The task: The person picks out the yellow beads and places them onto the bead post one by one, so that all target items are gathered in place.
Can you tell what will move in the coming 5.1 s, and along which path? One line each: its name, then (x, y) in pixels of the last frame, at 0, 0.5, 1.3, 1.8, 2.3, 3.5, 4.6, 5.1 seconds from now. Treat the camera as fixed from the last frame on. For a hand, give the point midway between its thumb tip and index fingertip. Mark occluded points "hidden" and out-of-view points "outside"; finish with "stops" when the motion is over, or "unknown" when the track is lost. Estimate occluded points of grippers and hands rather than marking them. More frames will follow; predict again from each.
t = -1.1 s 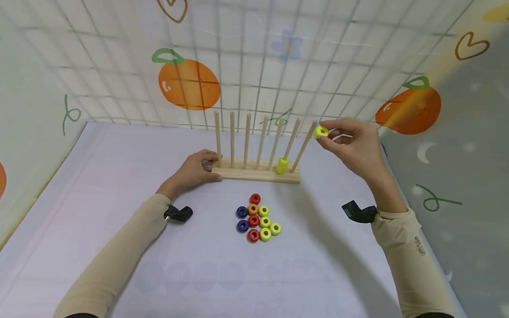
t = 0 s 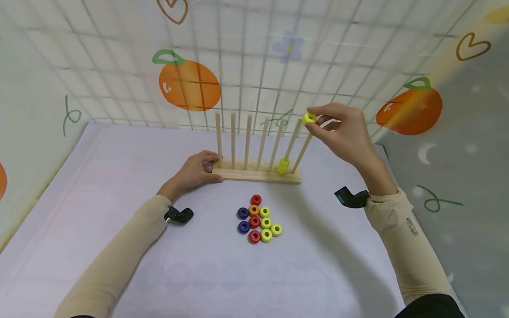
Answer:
yellow bead: (309, 118) (305, 117) (299, 121) (286, 158) stops
right hand: (305, 120) (300, 118) (297, 122) (300, 117) (308, 128) (297, 216) (271, 232) (272, 231)

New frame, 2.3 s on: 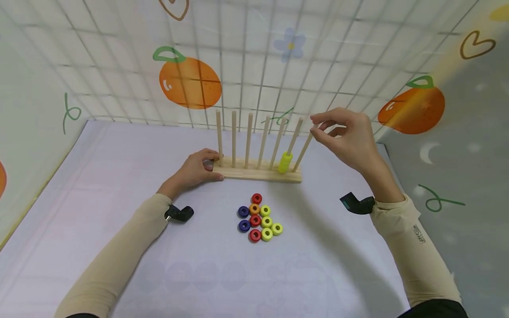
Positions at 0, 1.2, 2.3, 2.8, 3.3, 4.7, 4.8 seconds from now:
yellow bead: (277, 229) (277, 229) (277, 229) (276, 231) (278, 229) (314, 193) (316, 189)
right hand: (310, 127) (297, 215) (272, 231) (273, 230) (275, 229) (311, 194) (313, 191)

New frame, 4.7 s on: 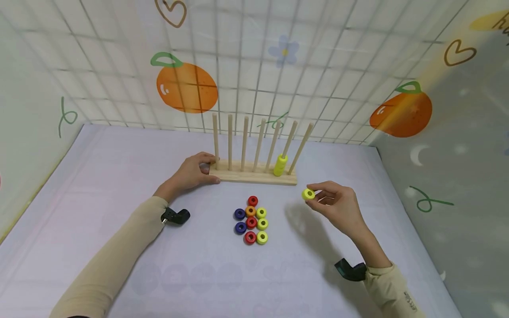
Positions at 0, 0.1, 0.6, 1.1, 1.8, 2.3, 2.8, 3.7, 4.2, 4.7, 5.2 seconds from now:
yellow bead: (309, 194) (310, 190) (315, 174) (315, 156) (308, 130) (302, 122) (297, 121) (284, 154) stops
right hand: (306, 196) (308, 192) (312, 176) (312, 157) (304, 131) (298, 123) (293, 122) (295, 126) (295, 150) (279, 183) (265, 207)

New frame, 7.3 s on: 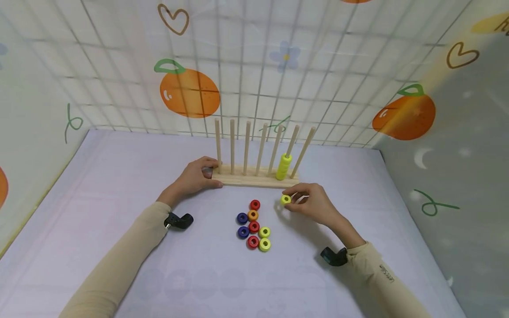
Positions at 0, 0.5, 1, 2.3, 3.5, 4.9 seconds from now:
yellow bead: (285, 201) (300, 181) (306, 164) (301, 123) (288, 154) (288, 154)
right hand: (282, 200) (297, 182) (303, 165) (298, 125) (296, 144) (282, 211)

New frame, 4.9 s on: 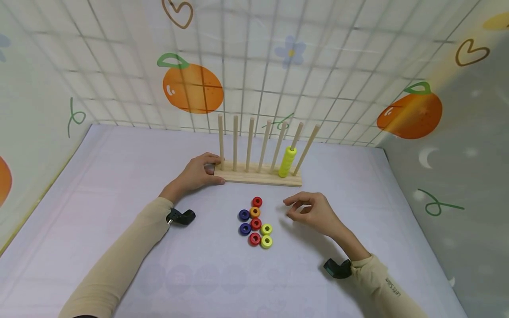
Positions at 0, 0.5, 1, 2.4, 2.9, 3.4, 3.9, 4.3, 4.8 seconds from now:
yellow bead: (266, 229) (266, 229) (266, 229) (266, 230) (275, 224) (293, 207) (301, 195) (304, 186) (309, 172)
right hand: (284, 208) (274, 221) (268, 225) (264, 231) (274, 225) (290, 208) (298, 196) (303, 187) (308, 174)

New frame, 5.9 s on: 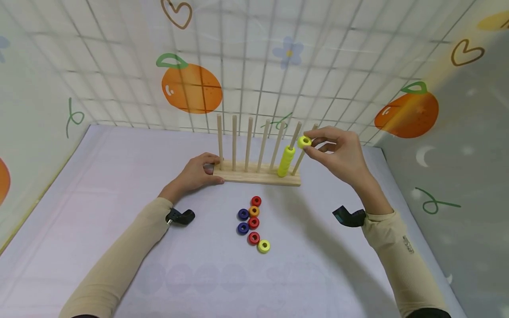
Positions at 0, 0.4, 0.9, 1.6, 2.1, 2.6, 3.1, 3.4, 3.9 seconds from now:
yellow bead: (305, 142) (303, 129) (302, 121) (298, 125) (292, 145) stops
right hand: (303, 144) (302, 131) (300, 122) (298, 125) (304, 123) (307, 152) (315, 185) (309, 205) (288, 234)

